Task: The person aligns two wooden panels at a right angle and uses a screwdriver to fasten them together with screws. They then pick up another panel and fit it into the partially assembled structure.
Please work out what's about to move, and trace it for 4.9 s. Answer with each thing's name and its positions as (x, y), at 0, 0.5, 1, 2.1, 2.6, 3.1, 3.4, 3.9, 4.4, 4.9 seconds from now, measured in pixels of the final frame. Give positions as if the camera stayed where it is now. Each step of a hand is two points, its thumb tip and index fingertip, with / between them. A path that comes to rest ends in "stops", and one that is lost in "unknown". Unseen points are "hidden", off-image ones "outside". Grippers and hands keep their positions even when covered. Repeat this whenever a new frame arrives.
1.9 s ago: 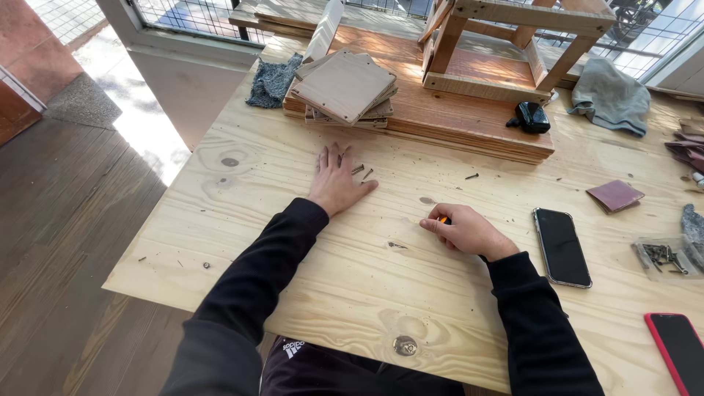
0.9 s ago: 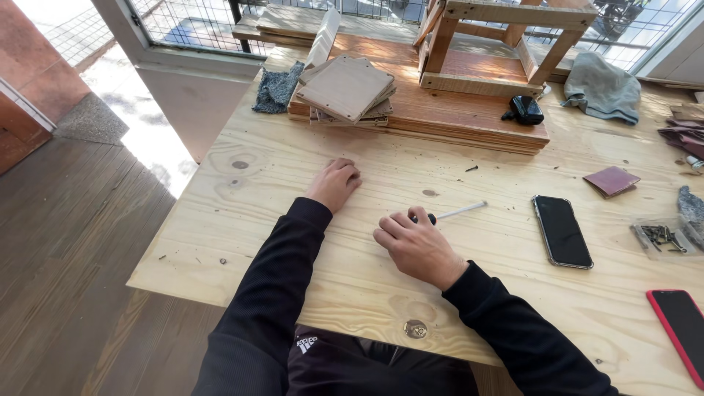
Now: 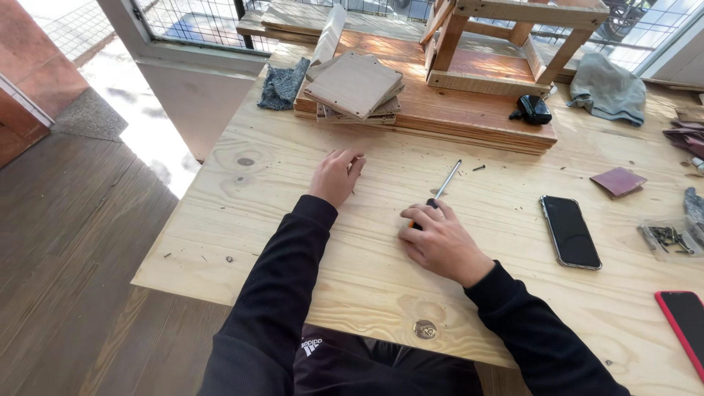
black and orange screwdriver: (436, 199) (461, 188) (470, 186) (509, 211) stops
plywood panel with green edge: hidden hidden hidden (467, 178) (443, 201) (437, 202) (436, 206) (457, 196) (496, 173) (506, 173)
plywood panel with corner holes: (353, 85) (353, 85) (353, 85) (464, 164) (426, 172) (426, 163) (419, 163) (398, 193) (406, 175) (405, 175)
left hand: (365, 159)/(363, 156) (361, 158)/(359, 151) (357, 143)/(350, 114) (444, 200)/(443, 167) (427, 187)/(405, 198) (417, 185)/(399, 194) (410, 181)/(389, 192) (379, 155)/(376, 185) (365, 148)/(370, 173) (376, 153)/(381, 158)
right hand: (408, 246)/(405, 238) (440, 235)/(439, 226) (451, 235)/(451, 228) (477, 193)/(518, 160) (472, 192)/(472, 184) (471, 192)/(479, 179) (471, 198)/(464, 203) (492, 188)/(480, 185) (529, 179)/(520, 180) (532, 176)/(526, 180)

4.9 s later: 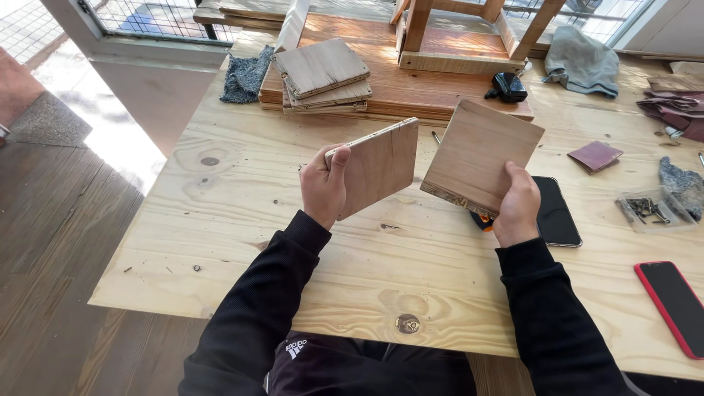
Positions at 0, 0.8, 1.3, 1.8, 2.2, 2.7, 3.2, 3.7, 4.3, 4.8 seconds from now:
plywood panel with green edge: (482, 157) (498, 151) (490, 186) (472, 214) (456, 221) (450, 230) (441, 240) (437, 244) (435, 226) (436, 234)
plywood panel with corner holes: (375, 167) (387, 169) (395, 171) (394, 173) (402, 178) (401, 182) (385, 186) (388, 183) (386, 169) (406, 178)
left hand: (342, 146)/(350, 150) (366, 162)/(359, 153) (377, 169)/(368, 155) (371, 165)/(367, 153) (377, 174)/(376, 162) (376, 175)/(381, 166) (352, 152)/(362, 159) (403, 222)/(380, 182) (455, 305)/(461, 269) (436, 295)/(453, 253)
right hand: (509, 158)/(502, 163) (521, 161)/(529, 148) (521, 186)/(515, 157) (490, 207)/(474, 189) (469, 197)/(466, 177) (475, 184)/(465, 158) (454, 199)/(441, 159) (453, 210)/(442, 171) (464, 198)/(443, 179) (471, 195)/(454, 195)

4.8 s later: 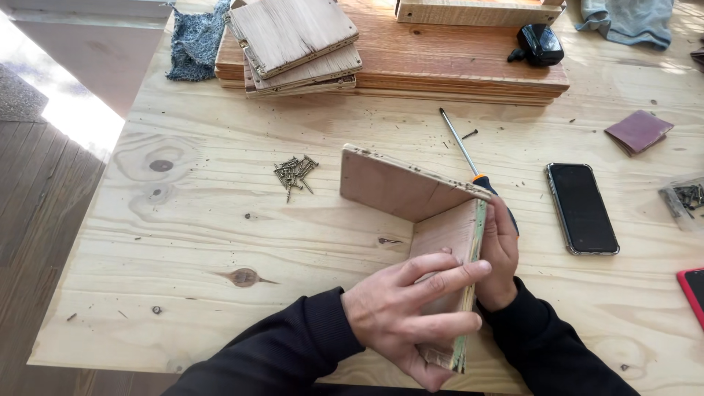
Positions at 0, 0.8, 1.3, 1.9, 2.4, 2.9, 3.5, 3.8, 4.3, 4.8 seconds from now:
plywood panel with green edge: (451, 270) (437, 215) (419, 213) (415, 220) (395, 221) (389, 219) (384, 227) stops
plywood panel with corner holes: (409, 187) (446, 143) (444, 140) (456, 140) (445, 148) (440, 144) (440, 147) (440, 149) (438, 146) (443, 154)
left hand: (456, 382)/(478, 319) (405, 245)/(428, 198) (388, 226)/(401, 189) (379, 227)/(394, 184) (359, 223)/(372, 182) (353, 224)/(366, 183) (354, 240)/(373, 194) (325, 209)/(360, 181) (295, 188)/(320, 149) (299, 172)/(306, 165)
right hand: (494, 207)/(471, 203) (485, 192)/(486, 175) (480, 194)/(485, 163) (479, 201)/(486, 167) (450, 215)/(460, 189) (445, 211)/(458, 212) (441, 212)/(458, 209) (440, 213)/(457, 210) (440, 211)/(457, 210) (502, 198)/(465, 213)

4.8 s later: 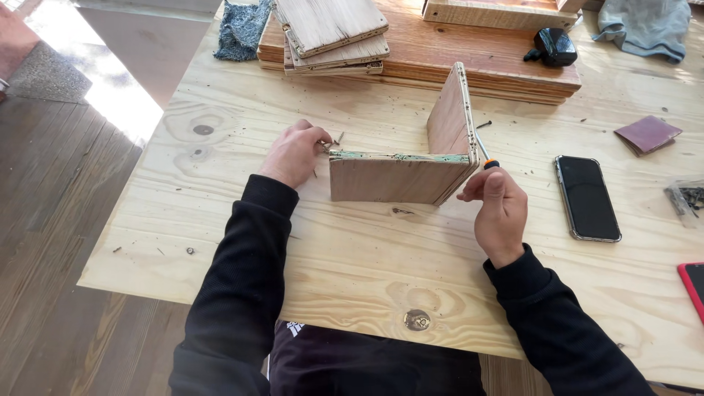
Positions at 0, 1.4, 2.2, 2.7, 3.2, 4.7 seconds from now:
black and orange screwdriver: (489, 163) (489, 165) (519, 133) (569, 112) (504, 155) (438, 182)
small bunch of screws: (323, 144) (400, 252) (412, 246) (404, 244) stops
single screw: hidden hidden hidden (440, 169) (334, 114) (318, 105)
left hand: (322, 148)/(329, 142) (407, 249)/(417, 246) (425, 240)/(437, 222) (442, 180)/(447, 161) (321, 114)/(335, 117) (327, 112)/(329, 99)
right hand: (505, 171)/(471, 189) (491, 169)/(506, 166) (513, 155)/(524, 141) (549, 156)/(569, 136) (552, 206)/(541, 164) (472, 214)/(461, 182)

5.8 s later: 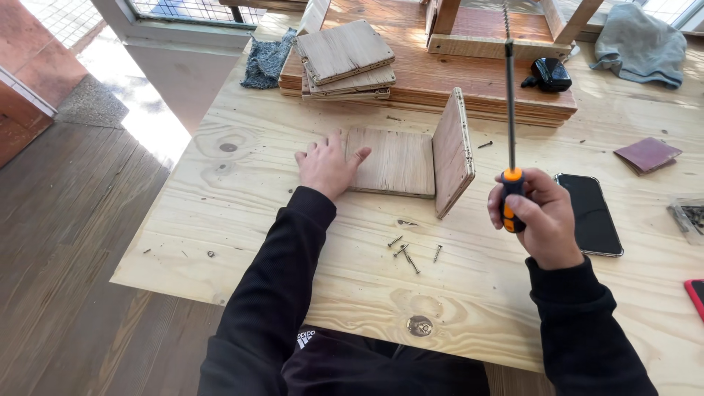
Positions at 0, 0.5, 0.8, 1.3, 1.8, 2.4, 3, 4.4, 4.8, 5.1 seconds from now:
black and orange screwdriver: (513, 165) (526, 153) (521, 154) (508, 159) (499, 159) (493, 165) (489, 169) (482, 180) stops
plywood panel with green edge: (389, 162) (392, 160) (390, 151) (409, 172) (413, 178) (420, 179) (410, 178) (399, 171) stops
plywood panel with corner holes: (452, 152) (452, 152) (470, 156) (467, 145) (463, 142) (462, 141) (462, 139) (458, 132) stops
single screw: (506, 20) (546, 11) (573, 13) (553, 19) (536, 23) (548, 30) (549, 36) (568, 54) (564, 56) (563, 57)
left hand: (372, 145)/(337, 134) (369, 151)/(346, 132) (367, 143)/(352, 121) (367, 168)/(365, 144) (388, 165)/(384, 144) (395, 171)/(390, 155) (462, 181)/(445, 163) (467, 181)/(460, 159) (469, 183)/(468, 161) (472, 182)/(467, 163)
right hand: (508, 200)/(498, 179) (518, 170)/(513, 164) (514, 170)/(511, 165) (499, 178)/(499, 166) (490, 179)/(489, 166) (484, 181)/(485, 175) (480, 183)/(479, 178) (479, 194)/(471, 189) stops

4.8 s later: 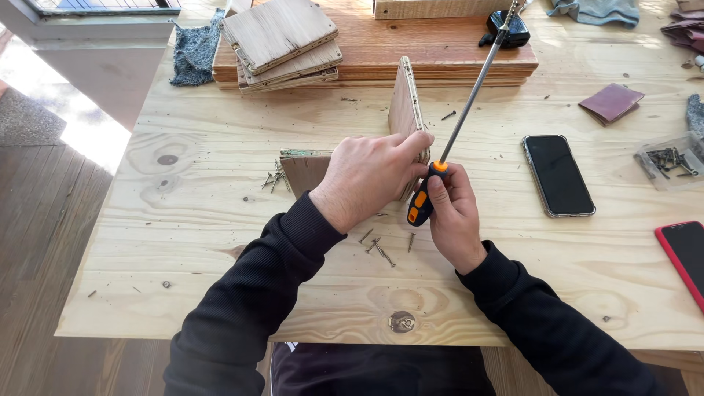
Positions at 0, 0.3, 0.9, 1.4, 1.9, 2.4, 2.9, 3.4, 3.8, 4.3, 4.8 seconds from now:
black and orange screwdriver: (442, 160) (442, 160) (476, 143) (533, 148) (536, 162) (532, 162) (533, 158) (547, 155) (544, 159) stops
single screw: (513, 10) (512, 11) outside (467, 114) (440, 156) (437, 160) (432, 157) stops
left hand: (427, 169)/(422, 145) (430, 168)/(422, 147) (426, 168)/(419, 148) (422, 169)/(413, 152) stops
right hand: (440, 177)/(432, 173) (439, 177)/(431, 173) (468, 160)/(468, 156) (538, 162)/(544, 148) (549, 174)/(552, 156) (547, 172)/(550, 155) (548, 167)/(553, 148) (613, 146)/(636, 132) (627, 158)/(637, 140) (625, 145)/(625, 139) (645, 138)/(609, 143)

